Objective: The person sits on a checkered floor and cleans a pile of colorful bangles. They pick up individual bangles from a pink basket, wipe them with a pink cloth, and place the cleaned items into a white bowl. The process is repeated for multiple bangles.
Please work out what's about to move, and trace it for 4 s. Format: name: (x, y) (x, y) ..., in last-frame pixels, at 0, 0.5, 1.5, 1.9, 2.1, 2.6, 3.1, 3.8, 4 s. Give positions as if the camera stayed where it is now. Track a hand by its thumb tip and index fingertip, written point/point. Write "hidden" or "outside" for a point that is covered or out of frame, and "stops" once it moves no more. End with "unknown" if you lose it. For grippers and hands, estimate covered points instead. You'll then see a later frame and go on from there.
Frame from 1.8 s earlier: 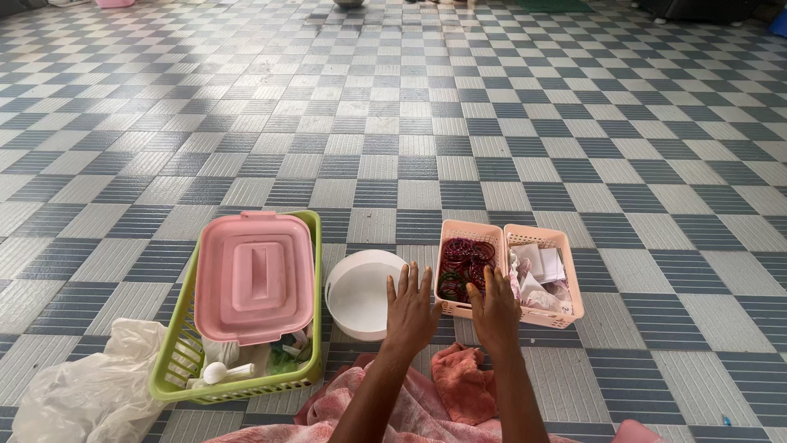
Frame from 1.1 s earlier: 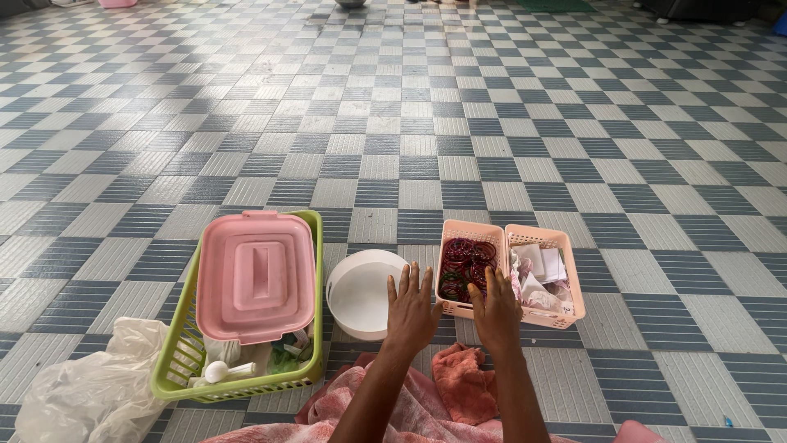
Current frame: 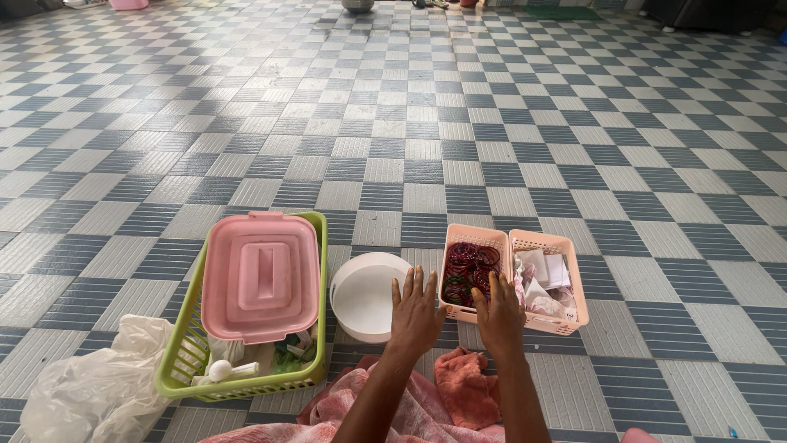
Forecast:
left hand: (446, 308)/(431, 272) (446, 304)/(431, 269) (455, 262)/(458, 257) (460, 263)/(465, 256) (460, 263)/(465, 257) (465, 263)/(466, 253) (461, 244)/(466, 245) (459, 254)/(463, 256) (463, 252)/(466, 255)
right hand: (476, 292)/(494, 274) (476, 288)/(494, 270) (483, 258)/(484, 254) (475, 270)/(482, 266) (476, 270)/(482, 265) (489, 253)/(493, 250) (482, 239)/(483, 238) (482, 269)/(489, 261) (475, 273)/(488, 260)

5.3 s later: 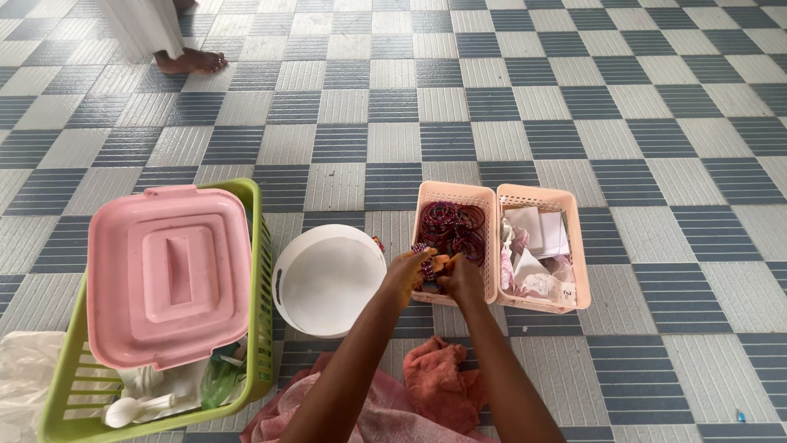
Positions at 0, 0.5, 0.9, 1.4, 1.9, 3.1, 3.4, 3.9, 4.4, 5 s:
pink cloth: (443, 381) (443, 381) (443, 381) (443, 381) (443, 381) (443, 381) (443, 381) (439, 387) (462, 329) (478, 276)
pink bangle basket: (454, 241) (454, 241) (454, 241) (453, 245) (447, 259) stops
bunch of purple beaded bangles: (424, 260) (425, 261) (431, 258) (438, 262) (448, 296) (451, 303) stops
small bunch of red bangles: hidden hidden hidden hidden hidden (453, 274) (450, 272) (436, 267) (436, 274) (450, 265)
left hand: (428, 249)/(435, 252) (431, 249)/(436, 256) (435, 245)/(435, 255) (448, 269)/(443, 274) (448, 302)/(438, 299) (446, 275)/(433, 267) (438, 273)/(437, 271) (436, 276)/(432, 273) (437, 272)/(435, 268) (452, 274)/(462, 270)
right hand: (439, 281)/(451, 270) (450, 255)/(463, 240) (439, 260)/(443, 242) (455, 273)/(454, 262) (460, 300)/(455, 292) (472, 265)/(469, 257) (471, 267)/(469, 258) (436, 355)/(441, 349) (475, 339)/(469, 330) (486, 266)/(482, 258)

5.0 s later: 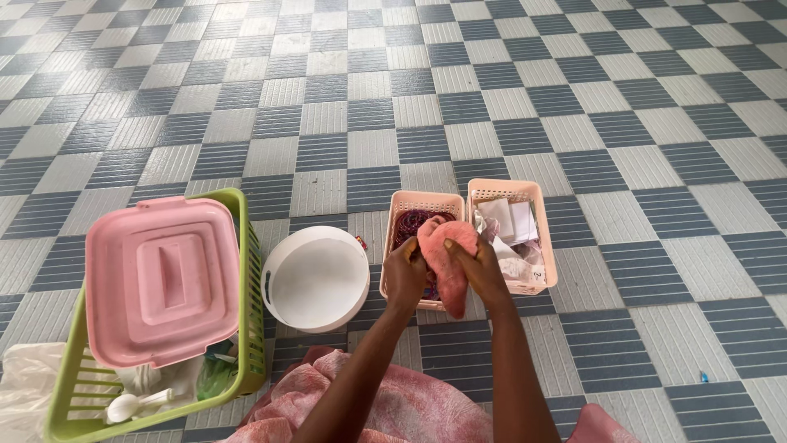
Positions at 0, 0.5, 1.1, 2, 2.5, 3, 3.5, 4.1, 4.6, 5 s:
pink cloth: (448, 256) (447, 254) (446, 249) (450, 262) (445, 256) (430, 266) (425, 276) (421, 268) (427, 267) (424, 261)
small bunch of red bangles: (419, 245) (421, 245) (422, 240) (422, 250) (423, 247) (407, 258) (404, 267) (400, 249) stops
left hand: (421, 253)/(430, 248) (421, 243)/(427, 240) (416, 237)/(421, 234) (421, 246)/(428, 251) (416, 245)/(424, 246) (398, 253)/(409, 255) (399, 263)/(408, 266) (391, 258)/(402, 253) (385, 249)/(399, 251) (391, 246)/(404, 250)
right hand: (450, 243)/(448, 237) (452, 239)/(451, 233) (455, 237)/(456, 228) (454, 252)/(454, 242) (450, 247)/(449, 236) (437, 257)/(437, 250) (435, 259)/(430, 256) (431, 260)/(426, 252) (434, 260)/(429, 254) (434, 252)/(426, 248)

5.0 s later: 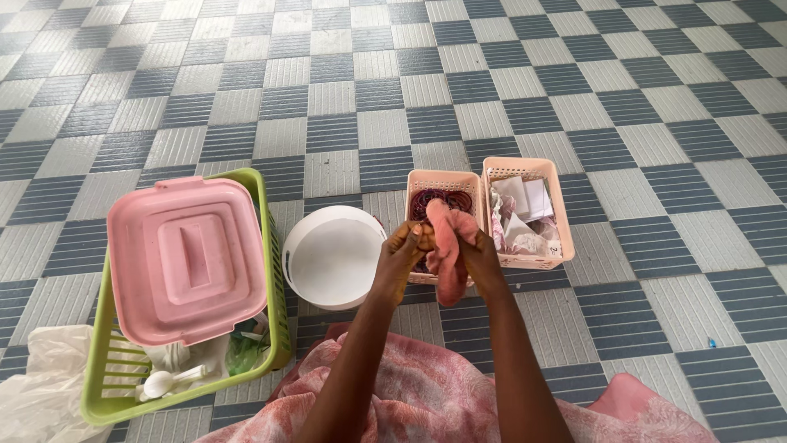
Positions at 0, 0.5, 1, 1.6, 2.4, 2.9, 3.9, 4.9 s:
pink cloth: (449, 244) (450, 246) (453, 250) (450, 254) (448, 253) (473, 248) (505, 293) (505, 293)
left hand: (416, 229)/(428, 233) (418, 239)/(426, 236) (421, 237)/(424, 237) (418, 242)/(420, 235) (418, 234)/(422, 230) (413, 242)/(416, 237) (417, 248)/(414, 243) (430, 247)/(425, 244)
right hand: (456, 236)/(447, 231) (456, 240)/(453, 233) (454, 241)/(452, 234) (451, 245)/(451, 237) (456, 236)/(453, 232) (483, 233)/(482, 234) (472, 245)/(473, 236) (448, 249)/(453, 248)

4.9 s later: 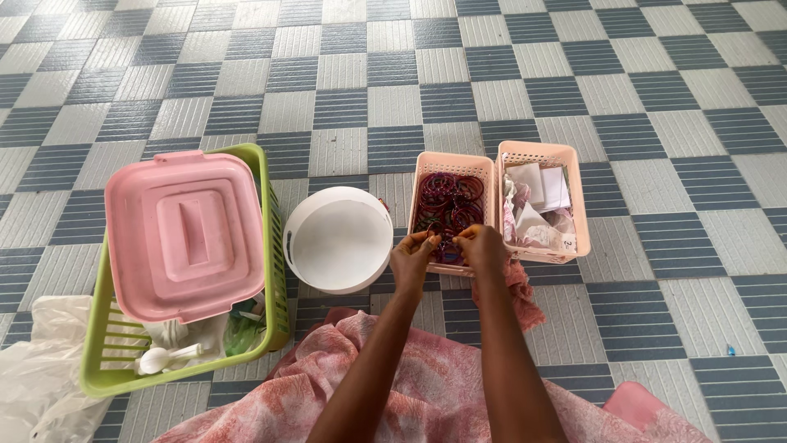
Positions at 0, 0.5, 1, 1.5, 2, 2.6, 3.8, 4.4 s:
small bunch of red bangles: (438, 234) (442, 229) (431, 218) (439, 234) (442, 238) (443, 235) (436, 240) (429, 239)
left hand: (435, 239)/(431, 234) (439, 234)/(439, 231) (437, 228)/(432, 225) (443, 247)/(440, 243) (448, 250)/(444, 246) (442, 242)/(440, 237) (438, 245)/(438, 243) (432, 246)/(434, 244)
right hand: (455, 241)/(460, 240) (451, 232)/(454, 230) (456, 253)/(449, 247) (457, 275)/(450, 269) (454, 249)/(464, 247) (448, 236)/(452, 234) (456, 251)/(458, 241) (455, 235)/(458, 231)

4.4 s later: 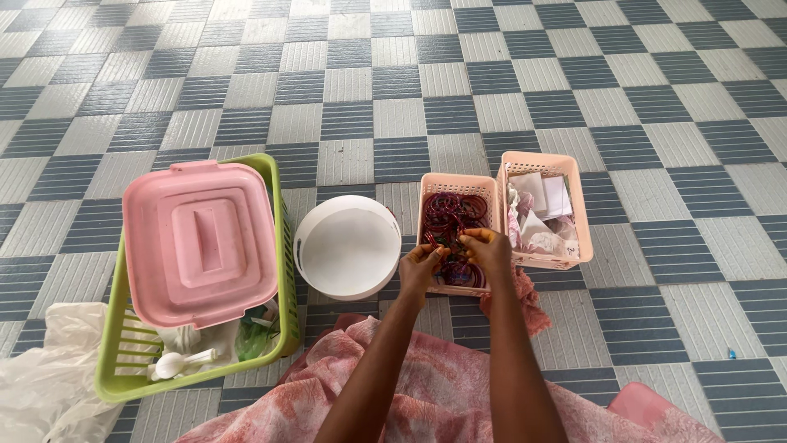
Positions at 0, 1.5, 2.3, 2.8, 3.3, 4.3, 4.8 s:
right hand: (462, 238)/(465, 235) (480, 239)/(482, 231) (468, 235)/(468, 230) (446, 233)/(460, 241) (457, 231)/(462, 232) (453, 258)/(455, 251) (451, 262)/(451, 254)

